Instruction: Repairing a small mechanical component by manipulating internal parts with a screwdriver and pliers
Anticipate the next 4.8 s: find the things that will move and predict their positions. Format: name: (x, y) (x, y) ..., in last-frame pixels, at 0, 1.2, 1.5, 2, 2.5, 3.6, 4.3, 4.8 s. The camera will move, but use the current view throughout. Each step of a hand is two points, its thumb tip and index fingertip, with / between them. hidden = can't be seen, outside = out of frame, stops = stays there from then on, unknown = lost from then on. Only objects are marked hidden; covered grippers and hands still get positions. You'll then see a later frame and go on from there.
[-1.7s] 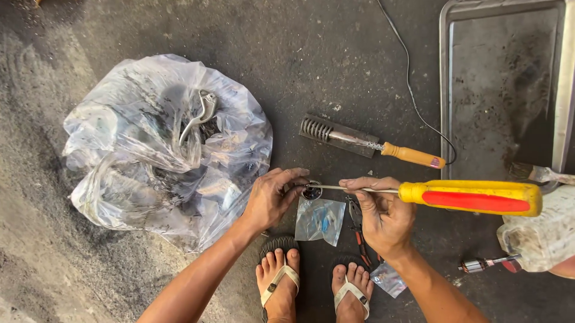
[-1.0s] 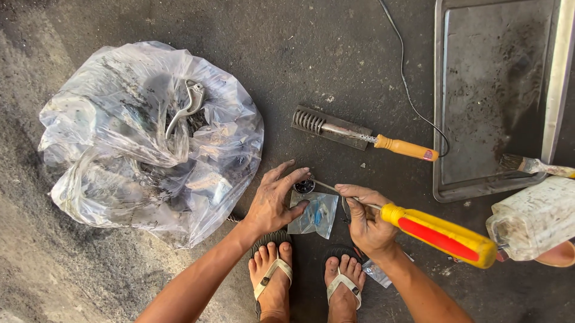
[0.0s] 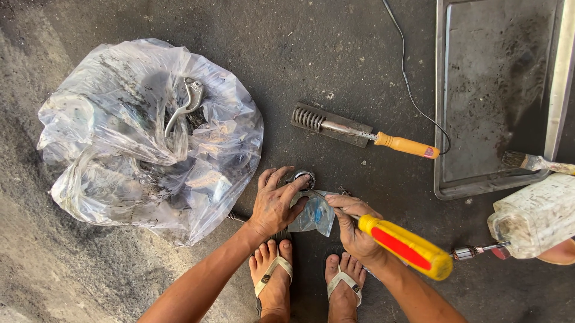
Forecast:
yellow and red screwdriver: (379, 231) (315, 263) (298, 271) (298, 276) (300, 281) (364, 223) (463, 255) (456, 260)
round metal motor end cap: (304, 181) (295, 186) (289, 190) (287, 188) (286, 189) (299, 186) (352, 202) (352, 202)
small clear parts packet with red print: (381, 271) (381, 271) (381, 271) (381, 271) (381, 271) (381, 271) (381, 271) (372, 247)
left hand: (304, 196)/(308, 175) (300, 199)/(305, 170) (298, 200)/(303, 170) (297, 196)/(302, 172) (298, 198)/(302, 171) (301, 196)/(301, 183) (316, 208)/(318, 190) (335, 231)/(342, 207)
right hand: (334, 208)/(342, 213) (311, 223)/(321, 221) (314, 226)/(324, 221) (312, 230)/(322, 224) (313, 232)/(319, 231) (358, 216)/(359, 208) (431, 261)/(438, 252) (390, 260)/(396, 255)

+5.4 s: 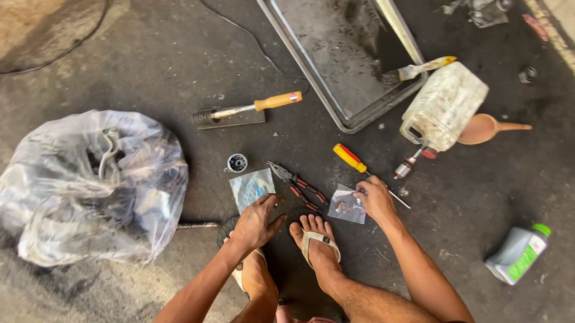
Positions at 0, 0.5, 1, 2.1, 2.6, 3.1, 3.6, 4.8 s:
small clear parts packet with red print: (348, 205) (296, 181) (290, 152) (287, 172) (273, 188) (271, 193) (264, 192) (278, 181)
left hand: (283, 219)/(283, 202) (297, 198)/(294, 184) (264, 135)/(275, 152) (276, 157)/(274, 175) (276, 154)/(263, 178) (259, 139)/(257, 168) (252, 139)/(252, 165) (267, 180)/(266, 198)
right hand: (355, 197)/(356, 192) (305, 181)/(311, 171) (293, 165)/(291, 163) (297, 158)/(290, 163) (280, 169)/(269, 175) (283, 162)/(275, 178) (270, 188)/(277, 201) (298, 168)/(277, 178)

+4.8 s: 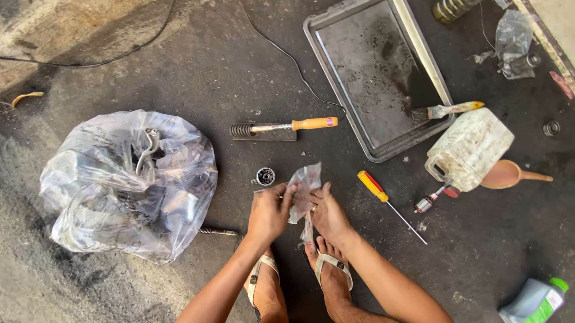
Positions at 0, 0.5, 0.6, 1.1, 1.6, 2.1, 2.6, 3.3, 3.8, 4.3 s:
small clear parts packet with red print: (305, 188) (306, 190) (304, 194) (285, 201) (271, 201) stops
left hand: (295, 186)/(292, 204) (302, 190)/(298, 202) (300, 190)/(296, 196) (280, 191)/(277, 194) (266, 211)/(257, 200) (286, 217)/(283, 206) (279, 215)/(279, 205) (283, 220)/(285, 209) (289, 214)/(289, 208) (300, 205)/(301, 203)
right hand: (324, 179)/(302, 187) (327, 186)/(312, 193) (323, 189)/(310, 197) (314, 200)/(309, 193) (320, 209)/(318, 193) (328, 198)/(322, 191) (336, 201)/(334, 197) (322, 203)/(323, 199) (318, 193)/(316, 190) (307, 209)/(302, 208)

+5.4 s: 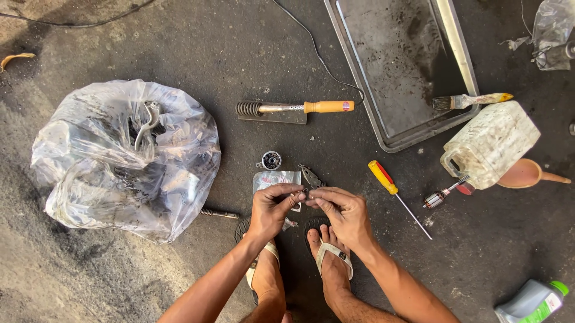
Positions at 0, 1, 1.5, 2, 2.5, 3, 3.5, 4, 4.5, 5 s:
yellow and red screwdriver: (394, 191) (394, 191) (394, 191) (394, 191) (389, 203) (327, 236) (326, 233) (333, 248) (373, 237) (409, 225)
tiny carbon brush with wire lead: (305, 192) (315, 196) (314, 201) (303, 209) (300, 201) (264, 170) (263, 170) (262, 168) (269, 176) (287, 185)
left hand: (303, 196)/(301, 187) (311, 218)/(314, 208) (306, 214)/(314, 210) (302, 211)/(306, 204) (296, 202)/(298, 196) (258, 173)/(262, 166) (257, 174)/(261, 166) (257, 174)/(263, 165) (265, 181)/(268, 174) (284, 192)/(286, 184)
right hand: (317, 198)/(310, 195) (321, 194)/(322, 187) (317, 216)/(321, 212) (326, 210)/(335, 191) (394, 200)/(393, 202) (330, 246)/(322, 224) (329, 245)/(318, 224) (332, 251)/(321, 231) (359, 233)/(340, 217) (349, 216)/(368, 208)

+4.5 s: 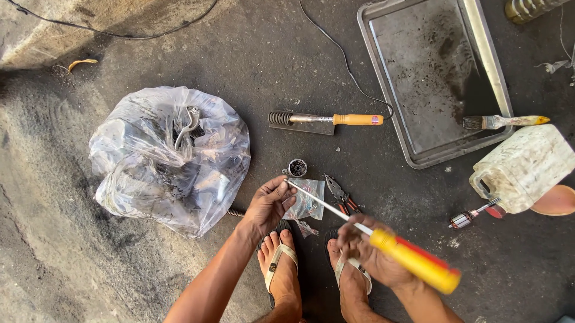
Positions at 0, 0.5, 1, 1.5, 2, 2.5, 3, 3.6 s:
yellow and red screwdriver: (385, 240) (419, 229) (349, 206) (328, 165) (322, 164) (320, 163) (315, 157) (309, 160)
tiny carbon brush with wire lead: (287, 180) (304, 190) (299, 174) hidden hidden hidden hidden hidden
left hand: (283, 185)/(286, 179) (301, 196)/(303, 188) (302, 181)/(300, 172) (293, 161)/(298, 160) (290, 160)/(293, 162) (293, 164)/(296, 163) (298, 170)/(301, 164) (310, 175)/(290, 154)
right hand: (370, 236)/(353, 220) (362, 218)/(380, 211) (322, 191)/(322, 196) (310, 165)/(309, 165) (309, 163)/(306, 163) (307, 161)/(305, 162) (305, 158)/(302, 157) (306, 160)/(298, 159)

